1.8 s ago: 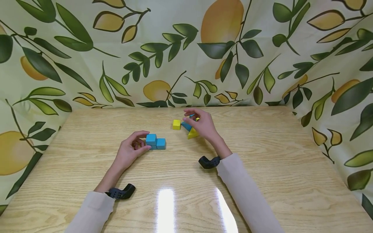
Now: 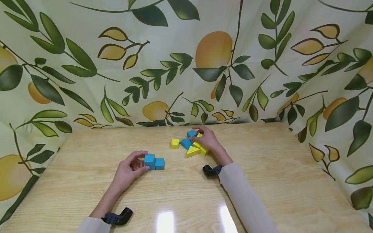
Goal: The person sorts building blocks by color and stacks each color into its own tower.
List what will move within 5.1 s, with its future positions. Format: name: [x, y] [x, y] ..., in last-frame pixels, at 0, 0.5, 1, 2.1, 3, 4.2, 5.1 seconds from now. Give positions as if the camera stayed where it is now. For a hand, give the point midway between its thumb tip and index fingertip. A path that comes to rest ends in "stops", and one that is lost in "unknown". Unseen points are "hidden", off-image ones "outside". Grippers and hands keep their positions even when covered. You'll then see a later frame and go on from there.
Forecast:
blue cube: [191, 134] [190, 134] [192, 131] [174, 141] [162, 156] [159, 159] [159, 159]
right hand: [193, 133] [193, 135] [195, 131] [177, 142] [164, 156] [161, 159] [161, 159]

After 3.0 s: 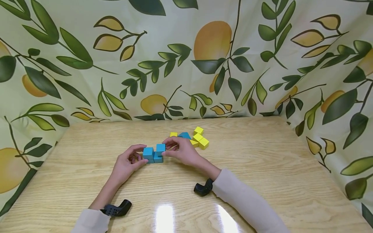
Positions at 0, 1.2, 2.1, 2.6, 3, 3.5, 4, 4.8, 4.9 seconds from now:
right hand: [163, 150] [160, 153] [159, 153] [163, 145] [170, 140] [180, 135] [184, 135] stops

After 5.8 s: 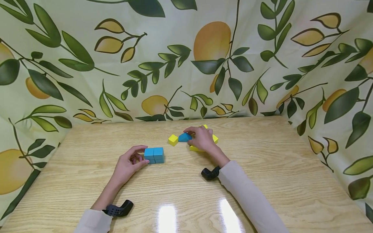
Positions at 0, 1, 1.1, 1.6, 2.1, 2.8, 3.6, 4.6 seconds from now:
blue triangular block: [185, 137] [182, 133] [181, 133] [173, 135] [163, 140] [154, 148] stops
right hand: [187, 137] [185, 133] [184, 132] [176, 135] [164, 140] [156, 148] stops

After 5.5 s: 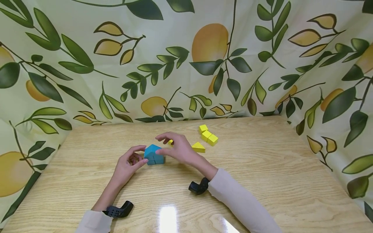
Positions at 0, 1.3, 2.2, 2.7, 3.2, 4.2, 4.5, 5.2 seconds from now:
yellow cube: [213, 139] [213, 139] [213, 140] [211, 143] [208, 147] [199, 156] [193, 156] [189, 155]
left hand: [146, 155] [192, 160] [210, 154] [208, 151] [205, 150] [197, 158] [191, 158] [188, 156]
right hand: [157, 146] [208, 136] [217, 138] [215, 142] [213, 147] [203, 156] [197, 157] [193, 156]

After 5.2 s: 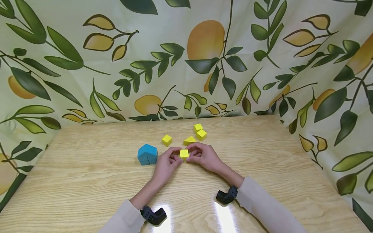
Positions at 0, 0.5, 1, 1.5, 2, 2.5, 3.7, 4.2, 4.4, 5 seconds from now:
yellow cube: [202, 135] [202, 135] [202, 135] [202, 135] [202, 135] [201, 136] [204, 134] [203, 139] [202, 141] [198, 150]
right hand: [188, 156] [188, 155] [203, 138] [207, 134] [204, 134] [203, 136] [207, 135] [206, 139] [206, 142] [200, 150]

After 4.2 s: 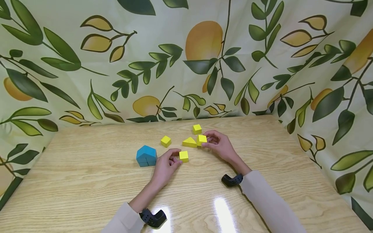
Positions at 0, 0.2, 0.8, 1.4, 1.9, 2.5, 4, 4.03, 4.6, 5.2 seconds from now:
yellow cube: [202, 140] [201, 141] [197, 151] [195, 154] stops
right hand: [205, 140] [205, 142] [200, 151] [198, 155] [196, 155] [195, 156] [195, 155] [195, 155] [202, 140] [205, 126]

